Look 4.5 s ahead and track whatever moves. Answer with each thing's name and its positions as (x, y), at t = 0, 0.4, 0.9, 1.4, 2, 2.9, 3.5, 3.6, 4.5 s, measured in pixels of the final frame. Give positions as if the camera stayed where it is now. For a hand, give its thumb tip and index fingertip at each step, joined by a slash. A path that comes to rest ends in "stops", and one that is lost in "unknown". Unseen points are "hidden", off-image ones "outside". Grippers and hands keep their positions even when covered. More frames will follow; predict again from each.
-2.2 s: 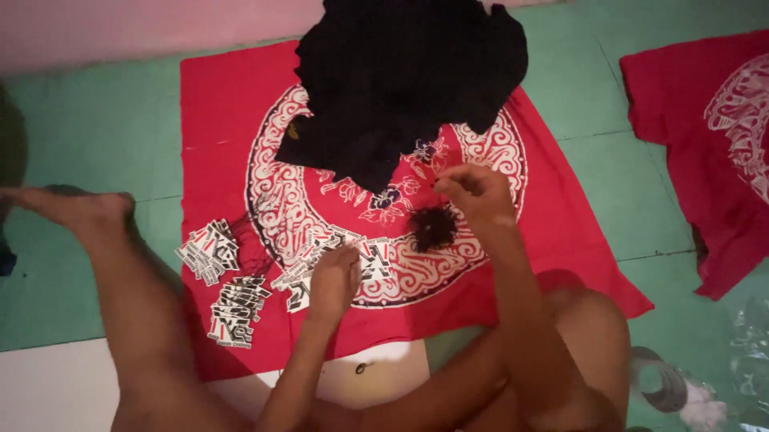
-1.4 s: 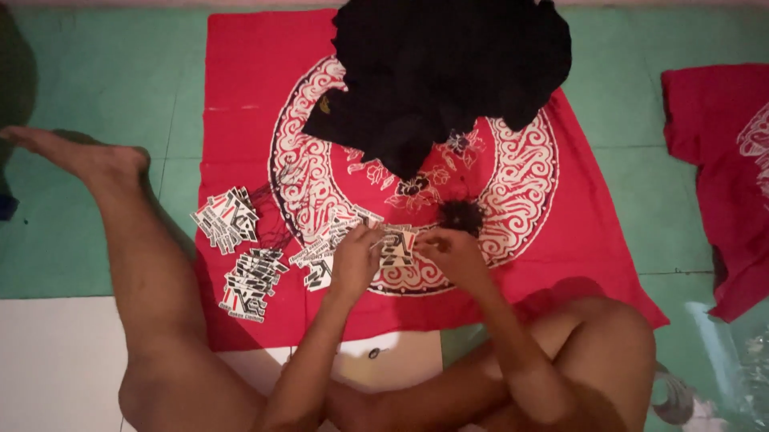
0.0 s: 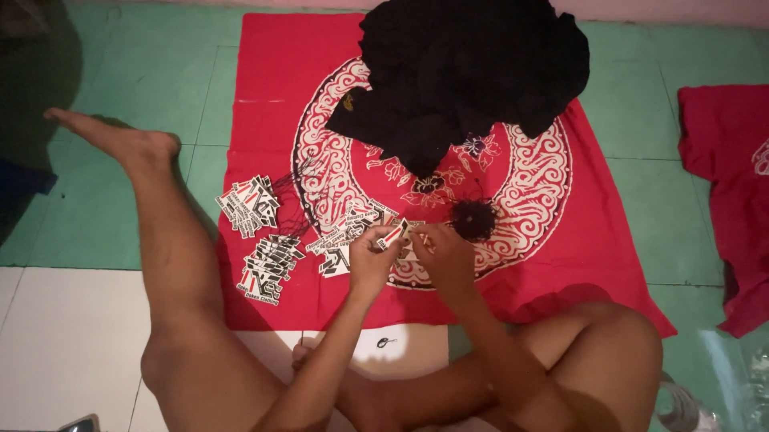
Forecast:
thin black tag string: (411, 232) (412, 233) (412, 232) (407, 235) (411, 231) (413, 236) (417, 243) (417, 242) (409, 247)
left hand: (405, 244)/(400, 233) (396, 241)/(391, 240) (390, 243)/(384, 242) (387, 242)/(401, 236) (381, 235)/(384, 232) (398, 243)/(392, 233) (417, 250)/(409, 236) (417, 252)/(411, 235) (405, 252)/(405, 244)
right hand: (412, 234)/(417, 232) (419, 236)/(422, 234) (421, 238)/(423, 237) (415, 240)/(416, 237) (430, 229)/(431, 236) (421, 241)/(420, 234) (419, 247)/(423, 244) (420, 245)/(422, 244) (411, 256)/(416, 245)

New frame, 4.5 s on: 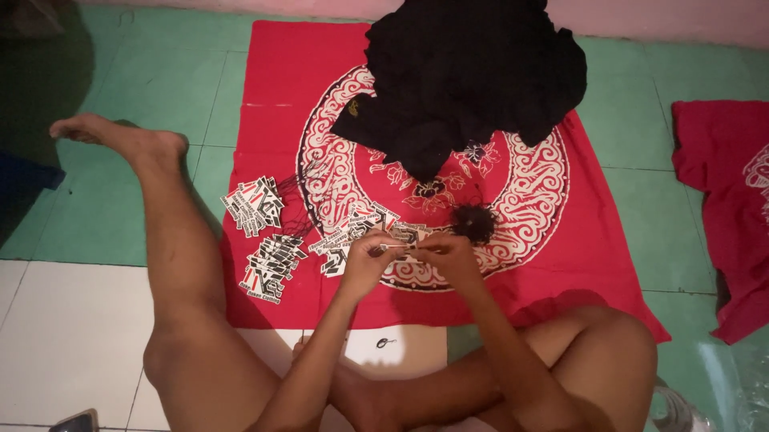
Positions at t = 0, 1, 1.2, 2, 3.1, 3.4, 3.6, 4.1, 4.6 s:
white printed hang tag: (394, 247) (364, 228) (339, 228) (244, 192) (257, 202) stops
printed hang tag with dark back: hidden hidden hidden hidden (409, 240) (409, 240) (409, 240) (412, 238) (426, 240)
thin black tag string: (410, 247) (412, 224) (393, 226) (300, 190) hidden hidden hidden hidden hidden
thin black tag string: hidden hidden hidden hidden hidden (492, 213) (503, 214) (519, 218) (488, 206)
left hand: (405, 251)/(405, 244) (360, 232)/(369, 222) (335, 234)/(341, 224) (243, 200)/(245, 190) (384, 231)/(393, 223) (412, 255)/(420, 239) (414, 256)/(420, 237) (415, 235)/(417, 230) (424, 238)/(424, 233)
right hand: (412, 256)/(416, 245) (464, 219)/(465, 220) (442, 229)/(441, 228) (331, 195)/(338, 187) (493, 237)/(494, 214) (492, 219)/(496, 209) (505, 219)/(510, 209) (536, 219)/(530, 219) (489, 204)/(492, 200)

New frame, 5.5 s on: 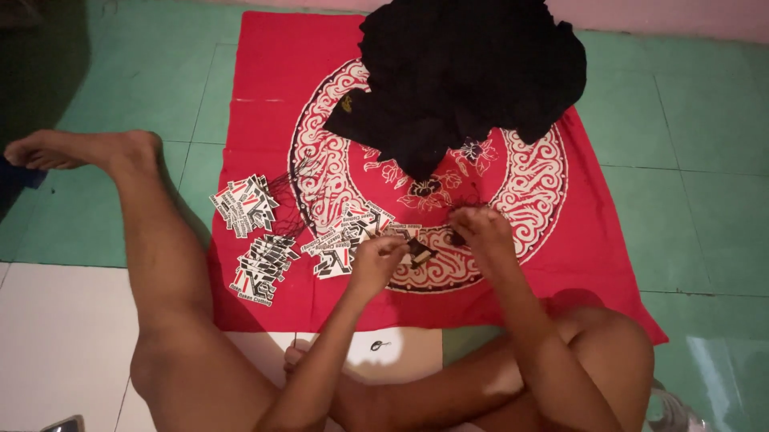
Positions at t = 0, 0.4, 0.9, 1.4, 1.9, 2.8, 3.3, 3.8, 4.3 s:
thin black tag string: (451, 217) (449, 222) (415, 245) (413, 242) (414, 241) (412, 240) (419, 237) (414, 243) (412, 238)
left hand: (410, 248)/(411, 243) (390, 242)/(393, 231) (393, 242)/(396, 233) (399, 243)/(403, 236) (404, 244)/(409, 236) (406, 246)/(411, 237) (416, 252)/(417, 233) (411, 252)/(405, 250) (407, 252)/(411, 245)
right hand: (470, 208)/(472, 219) (451, 219)/(452, 222) (414, 247)/(414, 242) (415, 244)/(415, 240) (414, 244)/(414, 236) (413, 247)/(415, 241) (420, 244)/(422, 241) (414, 254)/(412, 249) (413, 253)/(414, 248)

